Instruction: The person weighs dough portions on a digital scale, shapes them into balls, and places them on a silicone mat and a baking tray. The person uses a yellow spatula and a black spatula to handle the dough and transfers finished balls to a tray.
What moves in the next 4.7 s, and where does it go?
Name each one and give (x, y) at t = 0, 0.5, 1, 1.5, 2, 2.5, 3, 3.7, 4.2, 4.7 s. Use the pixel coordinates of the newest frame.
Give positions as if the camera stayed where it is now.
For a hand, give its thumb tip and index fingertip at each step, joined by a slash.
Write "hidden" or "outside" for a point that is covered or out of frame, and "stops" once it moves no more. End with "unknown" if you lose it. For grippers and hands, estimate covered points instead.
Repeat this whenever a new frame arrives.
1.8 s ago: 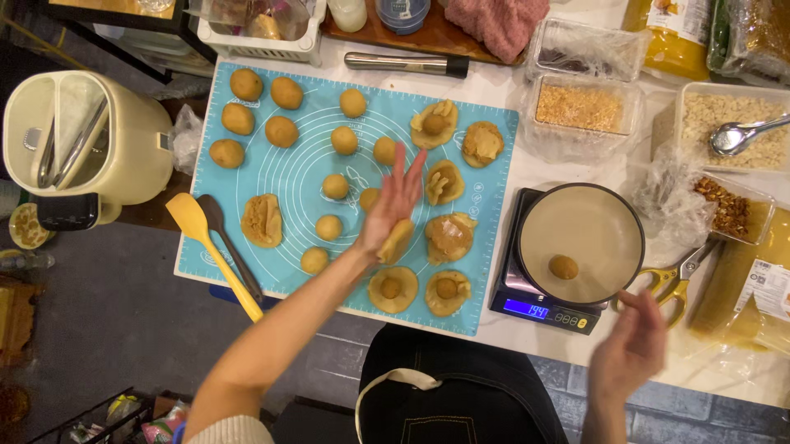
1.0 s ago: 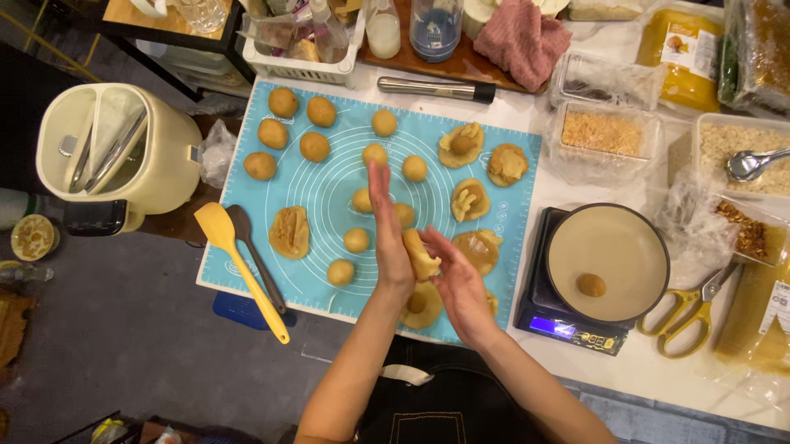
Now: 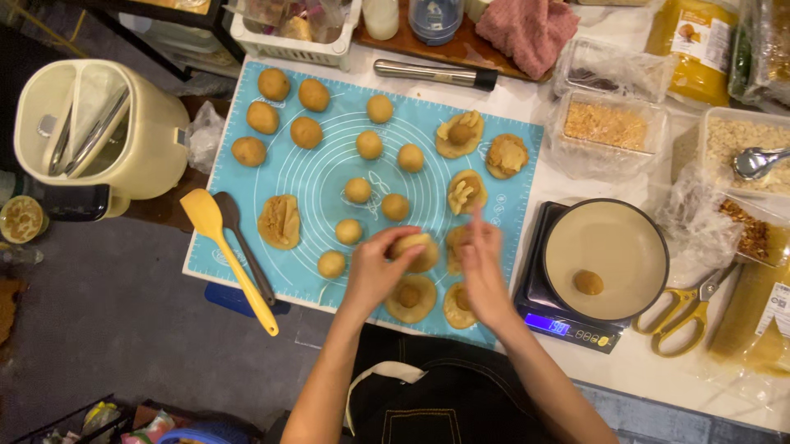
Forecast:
small brown filling ball: (589, 282) (594, 276) (607, 280) (441, 249) (411, 253) (412, 254) (409, 234) stops
pale yellow dough ball: (395, 207) (395, 207) (395, 207) (395, 207) (395, 207) (395, 203) (395, 199) (617, 265) (602, 245) (602, 245)
left hand: (421, 248)/(415, 230) (402, 234)/(392, 221) (387, 267)/(387, 239) (407, 274)/(400, 247) (376, 232)/(376, 215) (407, 225)/(417, 199) (407, 215)/(411, 184) (652, 286)/(667, 256) (687, 265)/(682, 258) (596, 264)/(597, 252)
right hand: (469, 245)/(477, 204) (584, 273)/(602, 251) (596, 279)/(611, 262) (432, 260)/(435, 232) (406, 272)/(405, 240) (414, 274)/(413, 242) (530, 310)/(546, 283) outside outside outside

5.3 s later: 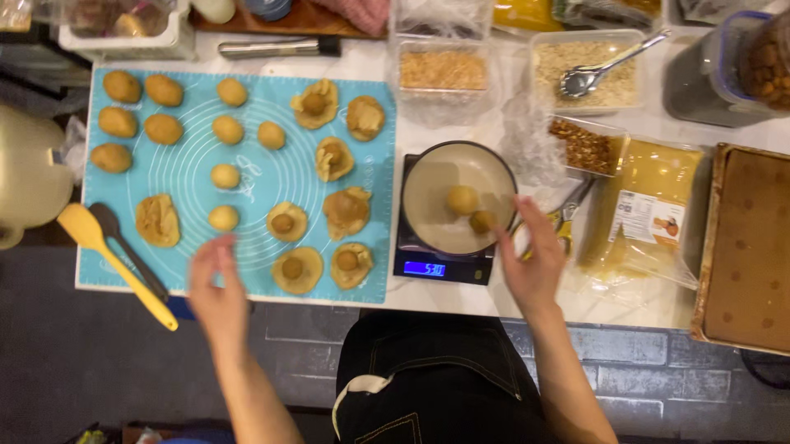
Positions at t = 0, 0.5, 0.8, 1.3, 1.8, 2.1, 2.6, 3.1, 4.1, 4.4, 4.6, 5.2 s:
black spatula: (125, 247) (125, 247) (123, 244) (120, 252) (323, 197) (614, 308) (656, 300) (629, 292) (603, 309) (458, 266) (415, 270) (391, 272)
small piece of yellow paste: hidden hidden hidden hidden hidden hidden hidden hidden (640, 298) (576, 289) (491, 217) (484, 218)
left hand: (226, 255)/(227, 249) (153, 274)/(128, 272) (153, 266)/(135, 271) (145, 258)/(141, 274) (303, 252)/(307, 241) (552, 312)/(600, 289) (597, 305)/(634, 286) (571, 293)/(613, 281) (529, 314)/(576, 297) (429, 296)/(440, 265) (393, 301)/(398, 269) (376, 300)/(379, 270)
right hand: (499, 229)/(520, 201) (534, 240)/(562, 217) (528, 241)/(555, 218) (543, 245)/(569, 227) (655, 336)/(687, 330) (638, 332)/(660, 328) (576, 313)/(600, 298) (591, 321)/(603, 311) (621, 303)/(661, 297) (578, 291)/(619, 272) (502, 239)/(513, 217) (577, 265)/(584, 251)

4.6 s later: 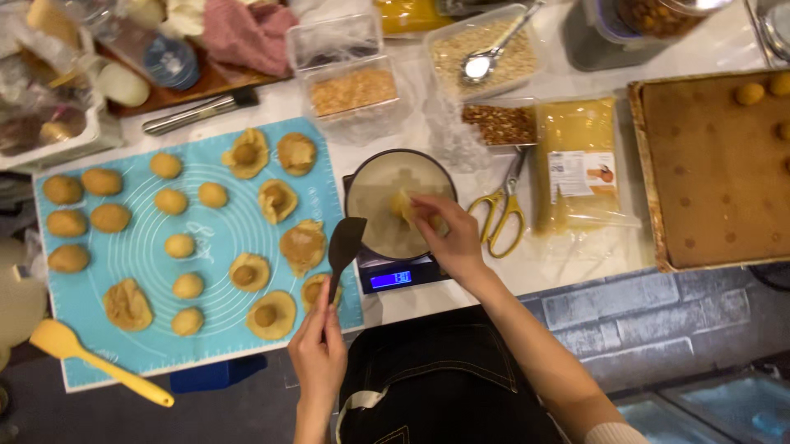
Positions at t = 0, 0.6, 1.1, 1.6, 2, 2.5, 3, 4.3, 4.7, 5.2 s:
pale yellow dough ball: (394, 204) (394, 204) (394, 204) (394, 204) (352, 214) (300, 227) (248, 240) (225, 246) (219, 246) (210, 241)
black spatula: (336, 274) (321, 281) (316, 280) (302, 290) (265, 313) (150, 386) (87, 373) (83, 368) stops
left hand: (332, 310)/(327, 279) (316, 314)/(309, 285) (313, 313)/(305, 283) (298, 320)/(289, 293) (267, 346)/(250, 321) (163, 413)/(146, 401) (100, 384)/(75, 386) (185, 218)/(155, 186) (100, 249)/(63, 230) (215, 198)/(181, 172)
right hand: (420, 222)/(422, 199) (486, 223)/(487, 208) (506, 242)/(509, 228) (419, 240)/(419, 207) (385, 223)/(371, 190) (390, 234)/(369, 207) (213, 258)/(208, 231) (236, 200)/(218, 177) (209, 229)/(193, 212) (196, 169)/(172, 146)

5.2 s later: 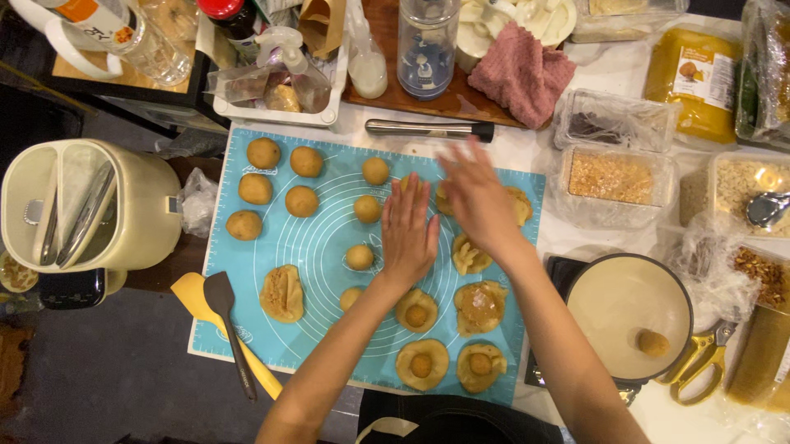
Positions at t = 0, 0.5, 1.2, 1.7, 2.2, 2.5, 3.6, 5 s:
pale yellow dough ball: (415, 264) (421, 262) (426, 246) stops
small brown filling ball: (653, 343) (656, 342) (659, 340) (660, 342) (661, 341) (672, 346) (513, 285) (434, 244)
pale yellow dough ball: (407, 200) (407, 200) (407, 200) (407, 200) (407, 200) (407, 200) (407, 200) (541, 263)
left hand: (435, 220)/(425, 185) (430, 208)/(413, 170) (405, 279)/(396, 232) (397, 272)/(398, 236) (418, 236)/(423, 205) (454, 231)/(465, 197) (455, 223)/(460, 184) (566, 285)/(566, 249)
right hand: (449, 192)/(444, 162) (657, 317)/(675, 293) (645, 336)/(676, 315) (644, 338)/(678, 314) (646, 342)/(681, 316) (655, 343)/(691, 325) (504, 300)/(519, 258) (662, 395)/(695, 378)

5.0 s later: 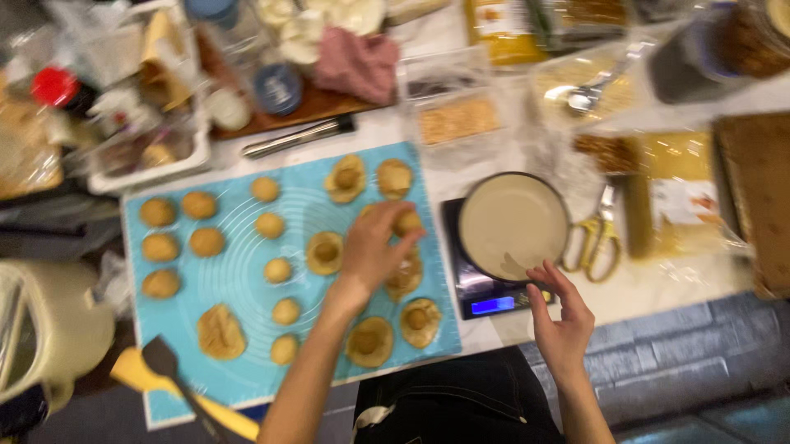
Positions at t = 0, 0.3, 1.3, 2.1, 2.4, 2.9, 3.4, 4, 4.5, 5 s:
black spatula: (181, 387) (181, 387) (181, 387) (158, 393) (157, 375) (141, 416) (670, 262) (688, 251) (683, 235) (664, 239)
pale yellow dough ball: (406, 223) (428, 220) (494, 212) stops
small brown filling ball: hidden outside hidden (516, 223) stops
left hand: (418, 232)/(404, 203) (512, 243)/(527, 209) (481, 260)/(471, 236) (165, 391)/(137, 396) (188, 389)/(160, 399) (183, 411)/(170, 397) (633, 283)/(678, 250) (659, 268)/(704, 238) (653, 260)/(698, 231) (641, 274)/(667, 234)
right hand: (533, 287)/(548, 261) (732, 263)/(760, 252) unknown

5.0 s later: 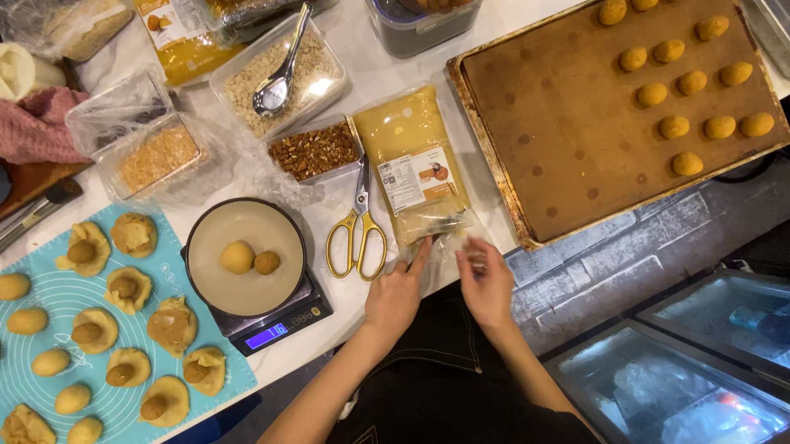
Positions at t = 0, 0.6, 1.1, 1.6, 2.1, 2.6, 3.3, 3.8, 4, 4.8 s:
black spatula: (426, 241) (381, 280) (268, 345) (54, 419) (12, 440) outside outside (53, 341) (67, 321) (40, 309)
small piece of yellow paste: hidden (465, 234) (442, 258) (231, 268) (211, 267) (211, 267) (217, 264) (201, 297) (207, 299) (187, 288)
left hand: (406, 284)/(422, 237) (380, 309)/(401, 264) (310, 347)/(320, 313) (157, 401)/(133, 377) (150, 404)/(121, 381) (151, 408)/(123, 386) (161, 393)/(134, 368) (220, 298)/(223, 282) (224, 287)/(233, 277) (193, 286)/(195, 274)
right hand: (462, 254)/(473, 238) (463, 235)/(471, 229) (451, 267)/(456, 259) (242, 268)/(231, 254) (261, 270)/(255, 258) (271, 273)/(268, 254) (241, 263)/(221, 244) (231, 296)/(216, 254) (233, 298)/(215, 271) (259, 274)/(257, 263)

